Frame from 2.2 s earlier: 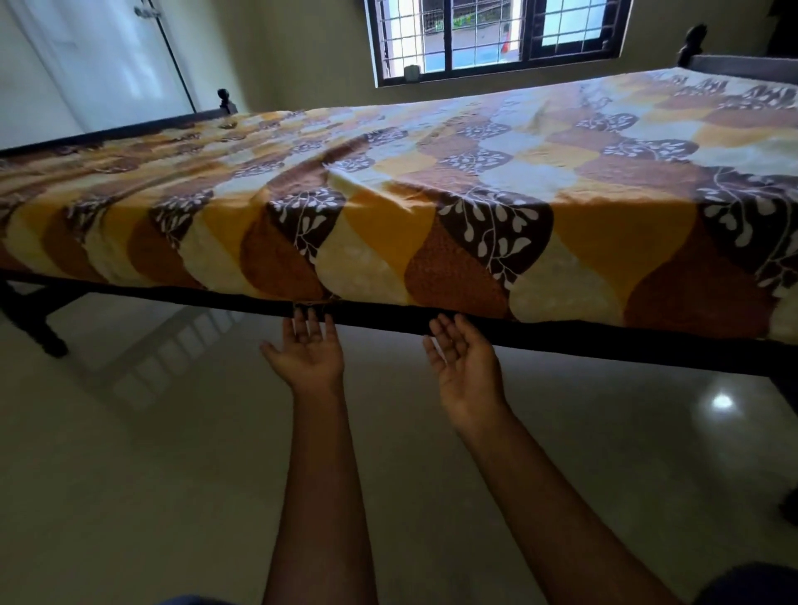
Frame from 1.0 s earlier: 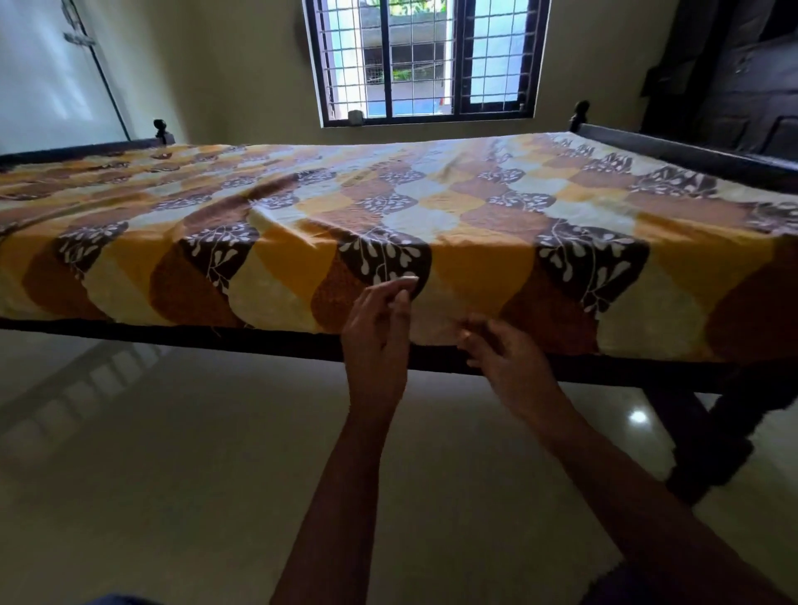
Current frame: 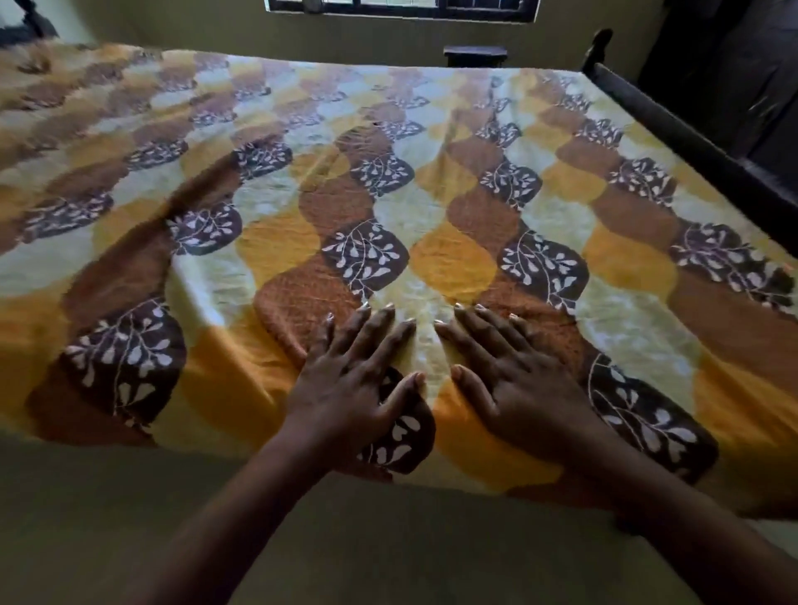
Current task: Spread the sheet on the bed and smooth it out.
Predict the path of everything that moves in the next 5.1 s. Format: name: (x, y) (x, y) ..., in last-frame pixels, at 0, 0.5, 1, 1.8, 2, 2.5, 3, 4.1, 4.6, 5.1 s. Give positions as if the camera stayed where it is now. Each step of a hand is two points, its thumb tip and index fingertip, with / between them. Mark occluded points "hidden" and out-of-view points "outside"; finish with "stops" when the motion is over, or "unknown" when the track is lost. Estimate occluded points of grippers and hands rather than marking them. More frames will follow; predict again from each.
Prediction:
orange and brown patterned bedsheet: (374, 225) (313, 227) (313, 227) (313, 227) (313, 227) (579, 106) (601, 109) (596, 97) (621, 79) (635, 119)
left hand: (426, 391)/(410, 317) (363, 463)/(375, 423) (563, 587)/(557, 517) outside outside outside/(789, 266) outside outside outside outside
right hand: (457, 371)/(443, 313) (470, 382)/(456, 341) outside outside outside (769, 238)/(739, 238) (791, 216)/(752, 226) (789, 217)/(757, 249) outside outside

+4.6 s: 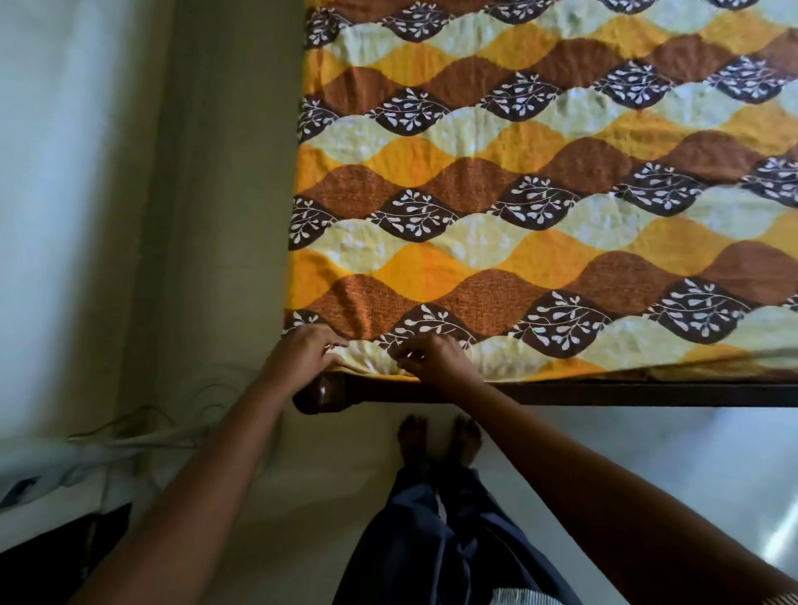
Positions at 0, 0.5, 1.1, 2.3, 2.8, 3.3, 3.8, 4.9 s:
orange and brown patterned bedsheet: (536, 181) (491, 202) (567, 143) (762, 131) (720, 176) (706, 214) (671, 215) outside
left hand: (338, 359)/(346, 341) (297, 388)/(308, 379) (412, 350)/(420, 342) (720, 380)/(721, 347) (705, 364)/(675, 375) (730, 372)/(683, 378) (620, 346)/(583, 380) outside
right hand: (399, 364)/(393, 352) (390, 368)/(386, 370) (498, 359)/(489, 353) outside (790, 372)/(781, 377) (785, 370)/(761, 374) (661, 367)/(648, 376) outside

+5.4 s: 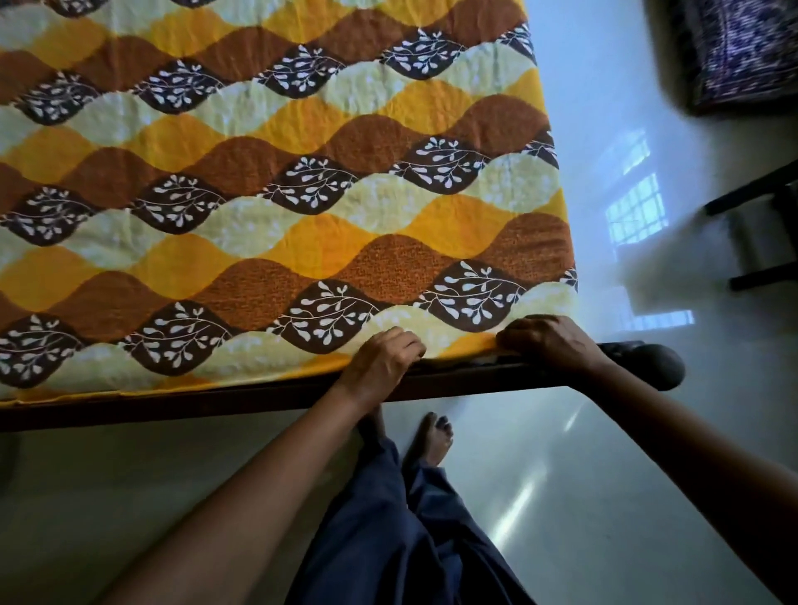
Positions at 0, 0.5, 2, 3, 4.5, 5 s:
orange and brown patterned bedsheet: (281, 187) (297, 191) (595, 183) (595, 183) outside outside
left hand: (404, 370)/(415, 364) (441, 362)/(428, 369) outside outside unknown
right hand: (515, 361)/(515, 362) (499, 355)/(495, 350) outside outside outside outside

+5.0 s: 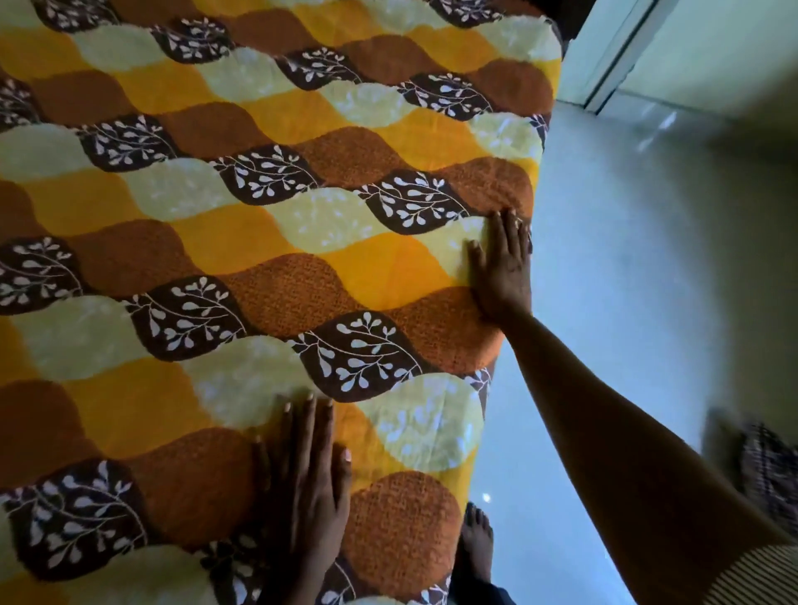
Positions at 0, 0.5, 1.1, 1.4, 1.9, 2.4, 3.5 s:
orange and brown patterned bedsheet: (249, 274) (403, 286) (425, 260) (419, 273) (385, 317) (381, 326) (339, 329)
left hand: (366, 433)/(347, 390) (458, 364)/(445, 321) (501, 364)/(486, 331) (528, 354)/(526, 349) (500, 334)/(514, 334) (520, 332)/(497, 306) (480, 337)/(474, 307)
right hand: (475, 247)/(503, 219) (495, 322)/(504, 294) (555, 305)/(547, 301) (525, 273)/(516, 274) (509, 270)/(516, 274) (532, 251)/(508, 262) (546, 246)/(507, 261)

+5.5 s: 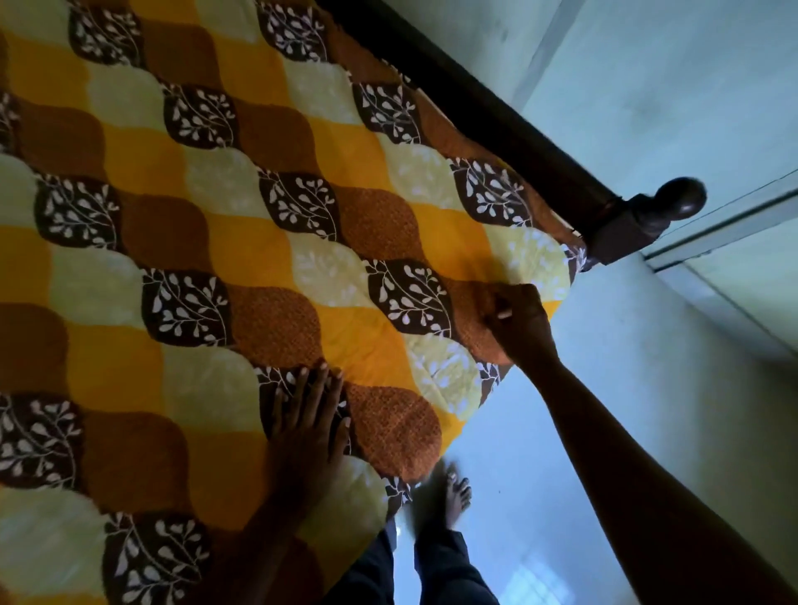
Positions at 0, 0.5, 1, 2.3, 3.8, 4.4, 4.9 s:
orange and brown patterned bedsheet: (231, 299) (185, 266) (185, 266) (208, 254) (233, 257) (196, 242) (194, 258)
left hand: (344, 412)/(333, 375) (419, 415)/(402, 397) (566, 300)/(543, 297) (560, 185)/(544, 197) (585, 252)/(605, 255) (517, 153)/(493, 163) (486, 144)/(475, 142)
right hand: (491, 313)/(492, 290) (601, 399)/(587, 374) (687, 194)/(652, 193) (449, 132)/(452, 154) (559, 216)/(543, 230) (466, 119)/(452, 135) (388, 72)/(385, 89)

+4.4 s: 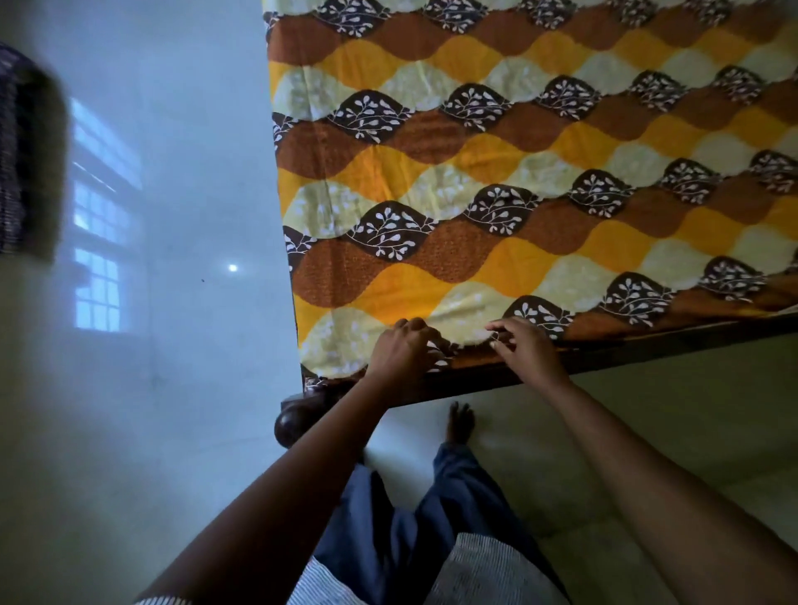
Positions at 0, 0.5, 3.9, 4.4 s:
left hand: (439, 350)/(444, 334) (466, 370)/(472, 358) unknown
right hand: (493, 345)/(487, 327) (571, 337)/(559, 330) unknown

